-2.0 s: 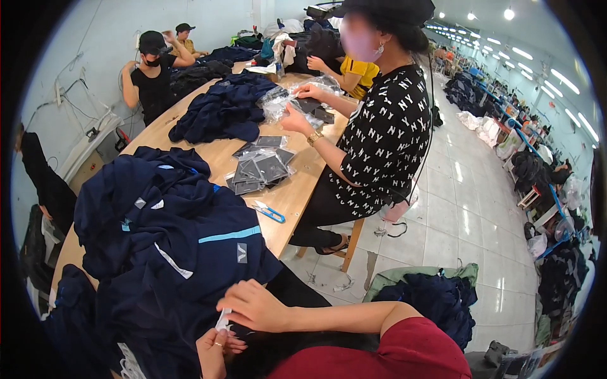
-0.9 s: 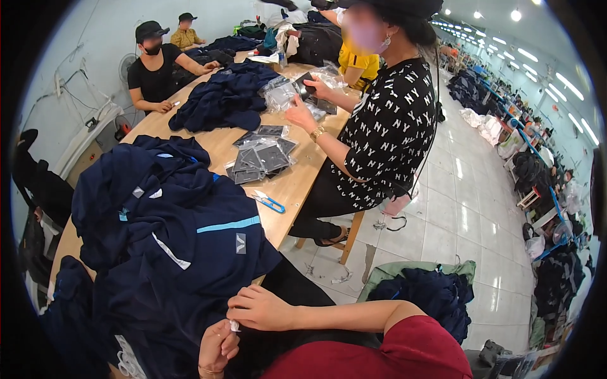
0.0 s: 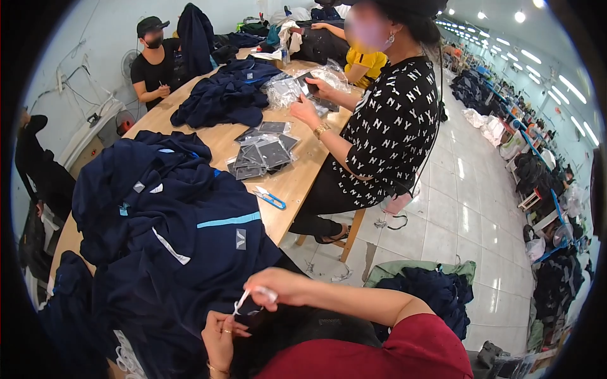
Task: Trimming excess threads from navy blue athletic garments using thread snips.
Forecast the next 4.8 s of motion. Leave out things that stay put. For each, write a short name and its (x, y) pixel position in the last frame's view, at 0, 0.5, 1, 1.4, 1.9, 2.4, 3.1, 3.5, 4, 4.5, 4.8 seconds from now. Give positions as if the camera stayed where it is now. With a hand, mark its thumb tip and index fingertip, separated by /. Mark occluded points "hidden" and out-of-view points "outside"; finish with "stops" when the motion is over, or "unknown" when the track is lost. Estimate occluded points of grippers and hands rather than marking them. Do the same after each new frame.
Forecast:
left hand: (230, 316)/(233, 319) (222, 320)/(229, 320) (216, 326)/(225, 329) (219, 336)/(224, 337) (222, 328)/(222, 329) (218, 323)/(222, 323) (224, 320)/(228, 324) (228, 321)/(224, 318) (236, 324)/(227, 322) (238, 323)/(232, 322) (240, 329)/(232, 327)
right hand: (247, 283)/(259, 295) (224, 333)/(235, 336) (213, 307)/(211, 312) (231, 336)/(229, 331) (230, 331)/(230, 326) (229, 321)/(229, 316) (239, 321)/(246, 317) (240, 318)/(246, 312) (235, 323)/(243, 316) (235, 322)/(246, 313) (235, 326)/(253, 325)

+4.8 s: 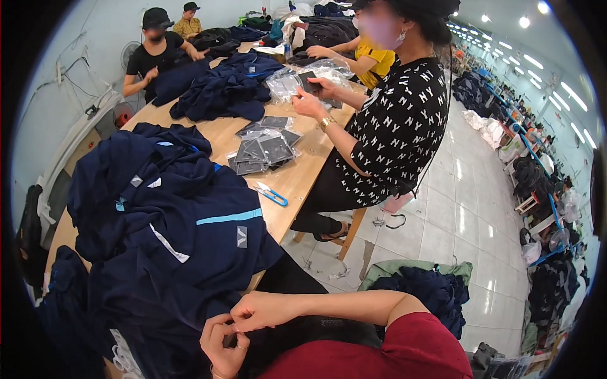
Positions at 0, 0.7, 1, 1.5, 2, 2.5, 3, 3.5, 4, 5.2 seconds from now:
navy shorts with white drawstring: (171, 301) (171, 303) (169, 303) (169, 301) (169, 304) (169, 304) (169, 303) (169, 303) (306, 268) (402, 313)
left hand: (241, 331)/(233, 330) (239, 329)/(233, 332) (237, 336)/(231, 337) (234, 324)/(227, 321) (230, 328)/(223, 331) (238, 324)/(229, 324) (234, 323)/(228, 322) (216, 325)/(214, 327) (188, 334)/(182, 331) (201, 321)/(201, 317)
right hand: (238, 329)/(256, 327) (239, 322)/(259, 321) (244, 328)/(267, 326) (236, 319)/(239, 312) (226, 327)/(239, 328) (232, 323)/(240, 319) (232, 328)/(240, 325) (237, 321)/(207, 307) (293, 203)/(283, 192) (383, 286)/(383, 281)

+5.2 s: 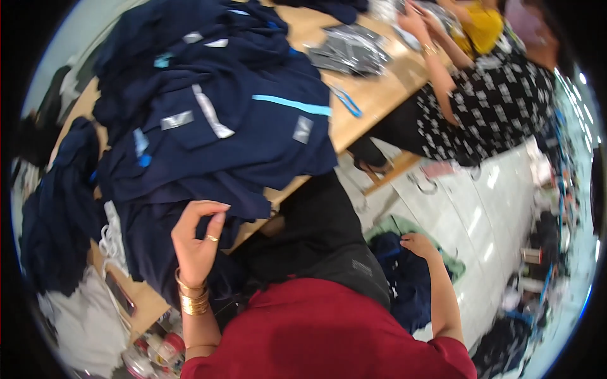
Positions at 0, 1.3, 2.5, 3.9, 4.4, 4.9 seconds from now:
blue-handled thread snips: (346, 101) (387, 131) (295, 182) (311, 178) (312, 165) (306, 166)
navy shorts with light blue trim: (166, 43) (141, 35) (207, 140) (214, 149) (206, 143) (208, 144)
left hand: (216, 216)/(218, 211) (118, 42)/(120, 25) (227, 182)/(252, 185) (264, 179)/(276, 168) (258, 176)/(266, 162) (261, 176)/(268, 164)
right hand: (399, 242)/(400, 237) (391, 126)/(384, 126) (279, 200)/(297, 190) (297, 196)/(297, 187) (305, 187)/(324, 159) (302, 184)/(320, 159)

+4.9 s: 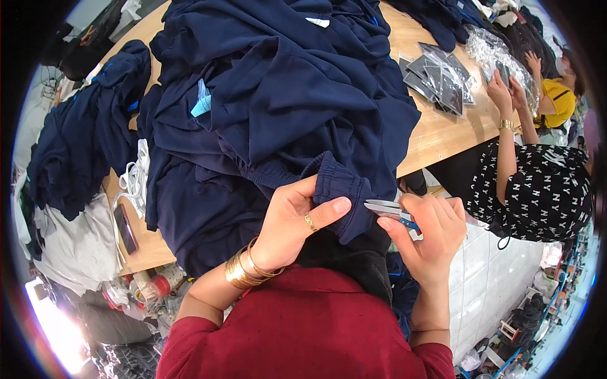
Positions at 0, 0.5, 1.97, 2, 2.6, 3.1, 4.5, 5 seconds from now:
blue-handled thread snips: (394, 212) (395, 213) (388, 162) (380, 167) (370, 122) (345, 99) (366, 195) (317, 197)
navy shorts with light blue trim: (285, 125) (286, 124) (228, 163) (226, 164) (227, 166) (237, 157) stops
left hand: (347, 202)/(354, 187) (349, 202)/(354, 189) (110, 172)/(112, 156) (109, 174)/(112, 158) (131, 159)/(118, 148) (178, 124)/(176, 107) (246, 185)/(263, 168) (258, 195)/(262, 178)
right hand: (377, 219)/(402, 204) (379, 216)/(402, 204) (360, 170)/(362, 152) (350, 177)/(353, 158) (335, 121)/(332, 114) (311, 120)/(313, 104) (326, 187)/(326, 177) (299, 212)/(310, 182)

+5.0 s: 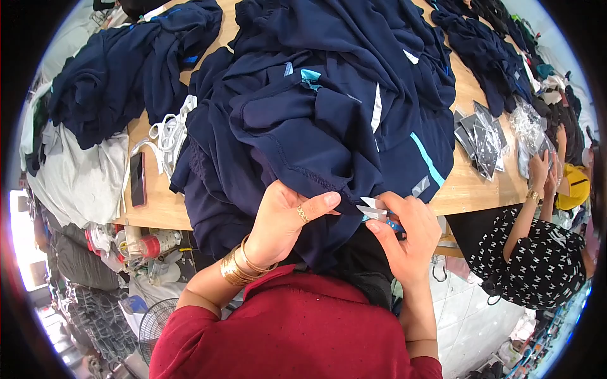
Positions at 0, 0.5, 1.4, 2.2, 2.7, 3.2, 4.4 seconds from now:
blue-handled thread snips: (383, 215) (382, 216) (389, 218) (390, 218) (391, 218) (394, 218) (452, 204)
left hand: (333, 197)/(336, 182) (337, 197)/(341, 182) (343, 202)/(346, 182) (350, 205)/(348, 183) (352, 204)/(350, 183) (354, 204)/(352, 183) (325, 216)/(325, 203)
right hand: (363, 224)/(381, 200) (367, 222)/(385, 202) (374, 223)/(393, 207) unknown

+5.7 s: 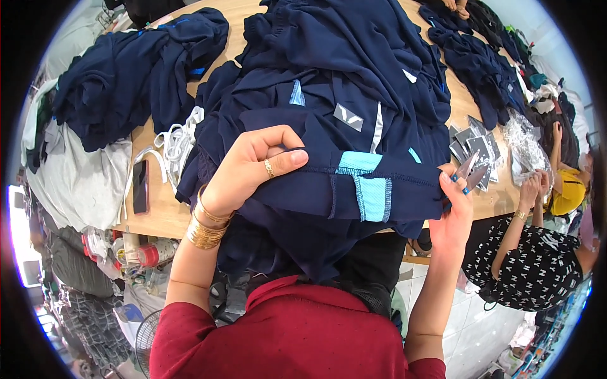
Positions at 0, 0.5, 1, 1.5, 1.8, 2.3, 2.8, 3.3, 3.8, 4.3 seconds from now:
blue-handled thread snips: (465, 177) (456, 189) (424, 170) (431, 177) (429, 178) (423, 177) (415, 184) (420, 191) (416, 213) (374, 211)
navy shorts with light blue trim: (318, 189) (323, 192) (316, 182) (316, 183) (314, 185) (319, 204) (328, 190) (318, 198) (308, 204) (303, 209)
left hand: (304, 154)/(299, 160) (321, 176)/(319, 167) (236, 118)/(256, 100) (244, 144)/(231, 106) (229, 125)/(232, 117) (357, 171)/(360, 145) (337, 133)/(329, 143) (313, 176)/(313, 175) (329, 179)/(322, 191) (339, 179)/(315, 196)
right hand: (440, 175)/(441, 172) (428, 183)/(427, 180) (403, 178)/(404, 170) (412, 182)/(409, 182) (405, 185)/(403, 180) (400, 185)/(398, 184) (388, 188)/(395, 198) (400, 193)/(399, 191) (387, 210)/(401, 192) (360, 217)/(380, 208)

